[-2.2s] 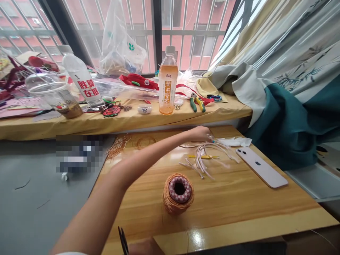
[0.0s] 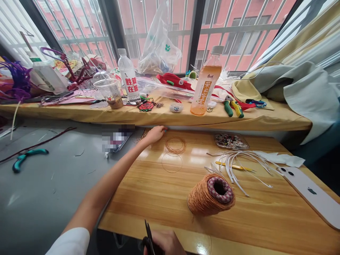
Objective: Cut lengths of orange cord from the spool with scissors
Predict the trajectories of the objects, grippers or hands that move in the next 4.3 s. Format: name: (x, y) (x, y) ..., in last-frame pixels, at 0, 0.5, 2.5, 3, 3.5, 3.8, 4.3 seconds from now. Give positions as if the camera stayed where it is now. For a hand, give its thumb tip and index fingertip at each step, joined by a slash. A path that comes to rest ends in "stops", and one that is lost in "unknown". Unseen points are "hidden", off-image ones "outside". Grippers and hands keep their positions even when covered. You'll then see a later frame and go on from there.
black-handled scissors: (149, 239) (146, 243) hidden hidden (180, 252) (180, 253) outside
small coil of orange cord: (175, 145) (175, 145) (180, 150) (180, 149) (177, 153) (175, 150) (169, 131)
left hand: (166, 133)/(169, 132) (167, 160)/(165, 154) (179, 144)/(180, 142) (179, 139)/(183, 138) (179, 144)/(177, 147) (175, 145)/(174, 145) (167, 122)/(167, 126)

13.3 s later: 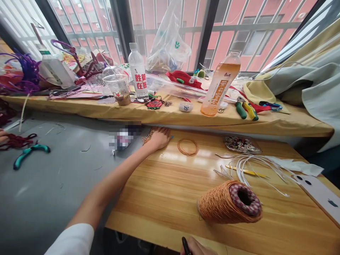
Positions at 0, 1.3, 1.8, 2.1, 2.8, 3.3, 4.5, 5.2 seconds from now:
black-handled scissors: hidden outside (189, 227) (192, 221) (195, 239) (195, 251) (207, 244) (211, 245)
spool of orange cord: (229, 202) (229, 202) (229, 202) (229, 202) (229, 202) (229, 202) (214, 192) (216, 186)
left hand: (171, 138)/(170, 131) (161, 197)/(163, 201) (154, 197)/(155, 199) (153, 195)/(154, 199) (185, 138)/(185, 139) (204, 194)/(202, 193) (180, 189)/(182, 190) (137, 193)/(145, 189)

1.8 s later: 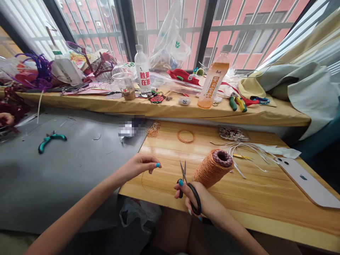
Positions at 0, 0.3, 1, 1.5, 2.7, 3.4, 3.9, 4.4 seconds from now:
black-handled scissors: (186, 186) (188, 181) (190, 198) (190, 204) (199, 198) (201, 195) (186, 177) (190, 168)
spool of orange cord: (213, 168) (213, 168) (213, 168) (213, 168) (206, 163) (207, 157) stops
left hand: (160, 164)/(160, 168) (158, 164)/(159, 169) (184, 128)/(184, 129) (198, 163)/(196, 165) (179, 156)/(181, 159) (148, 156)/(153, 157) (139, 156)/(143, 157) (137, 159)/(141, 160)
right hand: (178, 180)/(175, 196) (180, 174)/(181, 191) (181, 200)/(185, 207) (179, 208)/(184, 211) (191, 193)/(182, 193) (192, 194)/(181, 197) (179, 169)/(173, 178) (185, 161)/(181, 172)

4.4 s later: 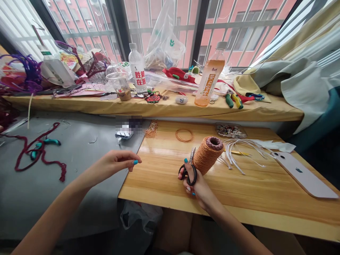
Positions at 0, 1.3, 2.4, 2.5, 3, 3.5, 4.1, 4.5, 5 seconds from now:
black-handled scissors: (190, 168) (187, 188) (186, 190) stops
left hand: (136, 161)/(140, 162) (187, 152)/(198, 140) (191, 149)/(199, 149) (190, 151)/(199, 149) (191, 154)/(198, 151) (193, 151)/(197, 153) (195, 153)/(199, 156) (195, 153)/(201, 152) (188, 149)/(194, 150)
right hand: (185, 161)/(181, 172) (176, 189)/(182, 195) stops

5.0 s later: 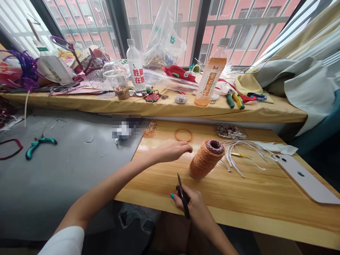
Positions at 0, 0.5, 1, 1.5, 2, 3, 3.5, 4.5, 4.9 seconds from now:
black-handled scissors: (182, 194) (181, 195) (189, 182) (216, 203) (187, 197) (195, 189) (170, 184) (176, 170) (178, 171)
spool of orange cord: (207, 159) (207, 159) (207, 159) (201, 155) (187, 153) (189, 150) (180, 150) (192, 149) (192, 149)
left hand: (186, 151)/(193, 152) (196, 155)/(199, 159) (191, 154)/(189, 156) (173, 160)/(182, 163) (154, 149)/(161, 154) (125, 177)/(138, 178) (117, 181)/(129, 183) (114, 182)/(124, 186) (115, 182)/(124, 186)
right hand: (173, 195)/(178, 200) (173, 195)/(178, 200) (178, 183)/(177, 175) (198, 200)/(199, 188) (172, 208)/(170, 186) (184, 193)/(187, 205) (162, 179)/(160, 198) (170, 164)/(169, 180) (171, 166)/(173, 179)

